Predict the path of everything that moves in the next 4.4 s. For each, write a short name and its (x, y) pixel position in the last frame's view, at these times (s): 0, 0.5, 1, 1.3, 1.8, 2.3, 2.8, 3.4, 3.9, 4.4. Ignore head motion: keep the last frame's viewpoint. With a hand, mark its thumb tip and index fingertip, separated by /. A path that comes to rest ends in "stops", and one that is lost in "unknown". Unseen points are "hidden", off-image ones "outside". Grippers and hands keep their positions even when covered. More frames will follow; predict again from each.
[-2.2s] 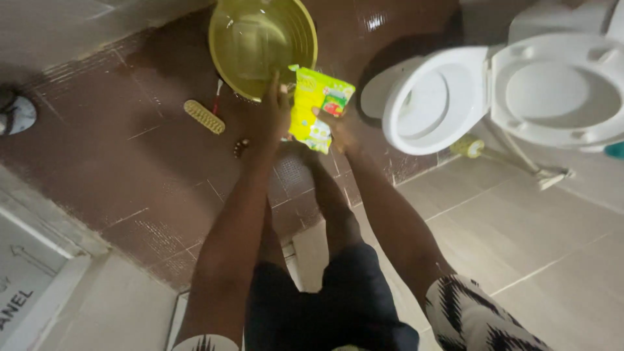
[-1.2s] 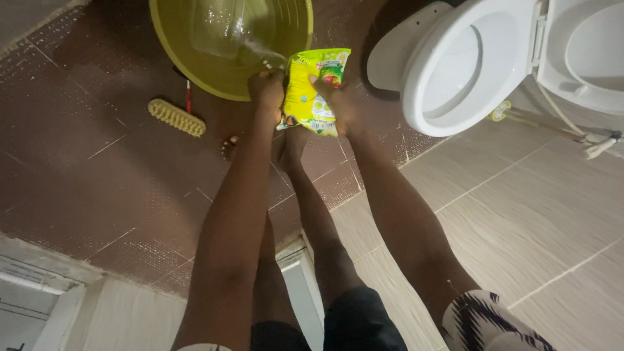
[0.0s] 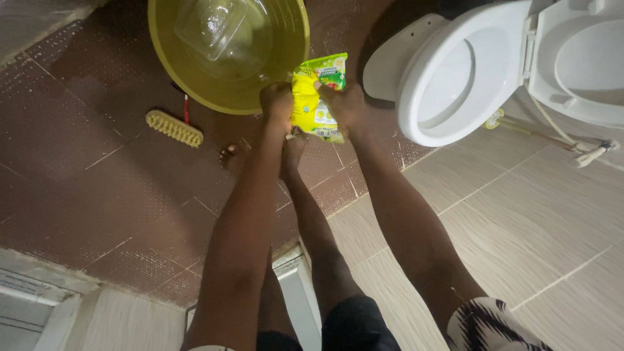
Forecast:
yellow-green detergent pouch: (318, 98) (318, 97) (313, 91) (310, 85) (309, 87) (305, 91) (308, 98) (307, 102) (304, 107) (302, 111)
left hand: (292, 85)/(296, 88) (288, 79)/(292, 87) (284, 65)/(287, 74) (282, 59)/(290, 67) (284, 55)/(293, 62) (285, 63)/(289, 67) (287, 75)/(295, 90) (286, 78)/(295, 94) (283, 87)/(291, 95) (282, 91)/(289, 102)
right hand: (316, 84)/(316, 88) (320, 73)/(319, 85) (323, 53)/(320, 64) (323, 55)/(321, 65) (313, 57)/(314, 67) (310, 64)/(313, 79) (309, 70)/(313, 77) (309, 76)/(313, 83) (304, 79)/(311, 88) (305, 84)/(307, 93)

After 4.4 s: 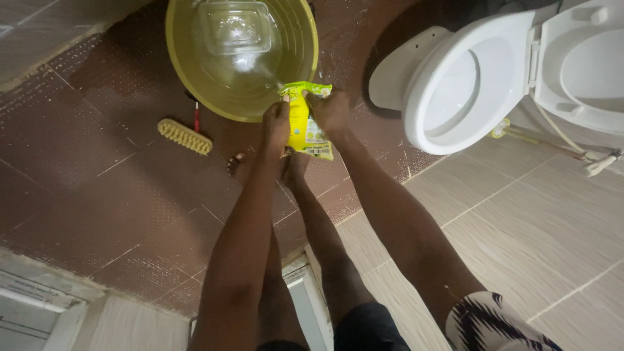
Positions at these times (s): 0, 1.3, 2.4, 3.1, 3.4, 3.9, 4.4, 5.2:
yellow-green detergent pouch: (305, 119) (445, 206) (463, 161) (450, 161) (441, 165) (467, 163) (472, 156) (513, 200)
left hand: (286, 99)/(293, 110) (455, 206)/(452, 175) (448, 192)/(441, 178) (441, 187)/(436, 176) (427, 188)/(425, 177) (421, 191)/(418, 181) (421, 190)/(421, 181) (509, 179)/(486, 158)
right hand: (307, 93)/(310, 102) (425, 208)/(432, 194) (470, 158)/(467, 158) (453, 165)/(456, 160) (449, 173)/(444, 164) (471, 172)/(472, 170) (476, 161)/(478, 160) (513, 211)/(516, 202)

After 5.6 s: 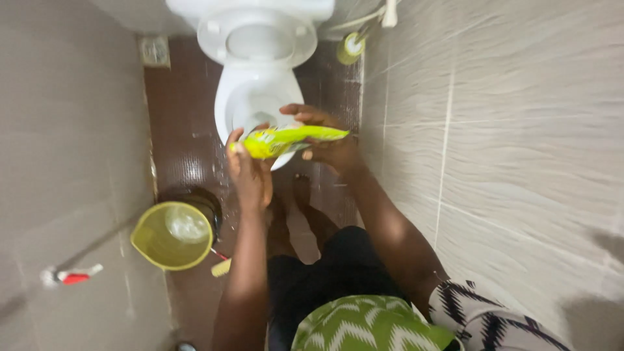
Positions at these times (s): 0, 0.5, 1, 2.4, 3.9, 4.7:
yellow-green detergent pouch: (286, 140) (293, 160) (296, 167) outside outside outside
left hand: (237, 146)/(242, 127) (253, 164)/(253, 148) (255, 171)/(263, 153) outside outside outside
right hand: (304, 157)/(297, 122) (329, 168)/(325, 152) (336, 164)/(329, 155) outside outside outside

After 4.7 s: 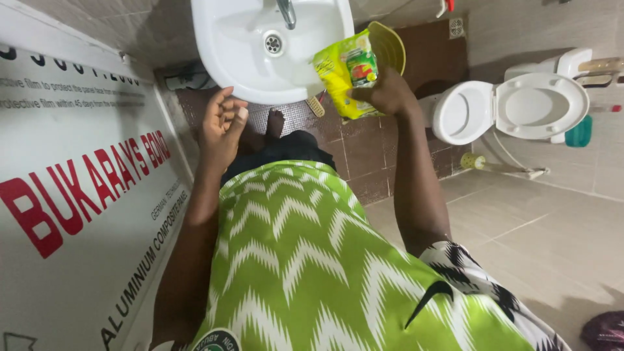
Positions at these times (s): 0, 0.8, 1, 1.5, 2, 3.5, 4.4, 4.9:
yellow-green detergent pouch: (349, 73) (307, 48) (326, 50) (361, 84) (444, 188) (573, 265) (582, 252) (570, 243)
left hand: (244, 112)/(232, 89) (230, 108)/(216, 89) (228, 106)/(214, 87) (275, 110)/(268, 84) (430, 185)/(435, 156) (567, 244)/(564, 241) (580, 231)/(571, 234) (588, 228)/(579, 233)
right hand: (350, 96)/(356, 85) (311, 69)/(317, 51) (318, 74)/(323, 60) (349, 103)/(363, 87) (430, 200)/(463, 185) (576, 292)/(592, 288) (584, 276)/(599, 271) (599, 281)/(613, 278)

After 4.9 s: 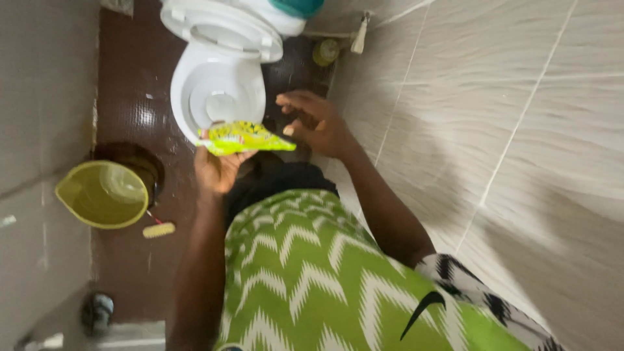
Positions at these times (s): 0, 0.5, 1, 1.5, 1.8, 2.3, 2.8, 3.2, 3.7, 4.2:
yellow-green detergent pouch: (242, 138) (232, 132) (239, 146) (243, 141) (238, 134) (253, 112) (271, 118) (277, 125) (276, 134) (277, 131)
teal plastic soap dish: (297, 7) (297, 7) (297, 7) outside outside outside outside (324, 23) (306, 52) (345, 28)
left hand: (202, 132)/(224, 121) (193, 129)/(217, 117) (207, 128)/(230, 123) (212, 120)/(232, 118) (206, 114)/(228, 111) (220, 87)/(242, 90) (250, 95)/(266, 96) (262, 109)/(274, 110) (262, 115)/(273, 115) (262, 119)/(273, 116)
right hand: (288, 129)/(281, 98) (306, 82)/(303, 71) (301, 54)/(310, 54) (297, 46)/(304, 40) (312, 51)/(316, 45) (327, 67)/(329, 61) (315, 88)/(319, 85) (296, 97)/(301, 95) (293, 107)/(300, 102) (292, 112)/(301, 110)

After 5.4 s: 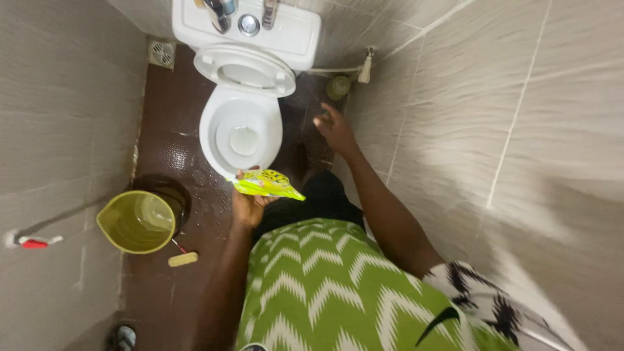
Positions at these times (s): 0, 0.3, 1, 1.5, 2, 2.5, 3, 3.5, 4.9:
yellow-green detergent pouch: (265, 184) (261, 171) (301, 171) (310, 149) (326, 152) (327, 175) (321, 199) (314, 172) (318, 168)
clear bottle with red cap: (269, 14) (269, 14) (279, 25) (278, 36) (301, 30) (291, 50) stops
dark glass bottle with gold cap: (218, 17) (218, 17) (218, 17) (218, 17) (218, 17) (218, 17) (233, 88) (244, 78) (287, 123)
left hand: (238, 173)/(260, 167) (236, 164)/(257, 155) (271, 171)/(284, 158) (278, 152)/(290, 139) (293, 153)/(307, 142) (297, 183)/(309, 167) (293, 207)/(301, 191) (284, 157)/(279, 145) (281, 140)/(290, 128)
right hand: (315, 118)/(322, 103) (290, 62)/(300, 47) (271, 46)/(292, 13) (283, 62)/(292, 26) (296, 55)/(308, 13) (272, 81)/(259, 48) (247, 82)/(237, 81) (259, 81)/(251, 71) unknown

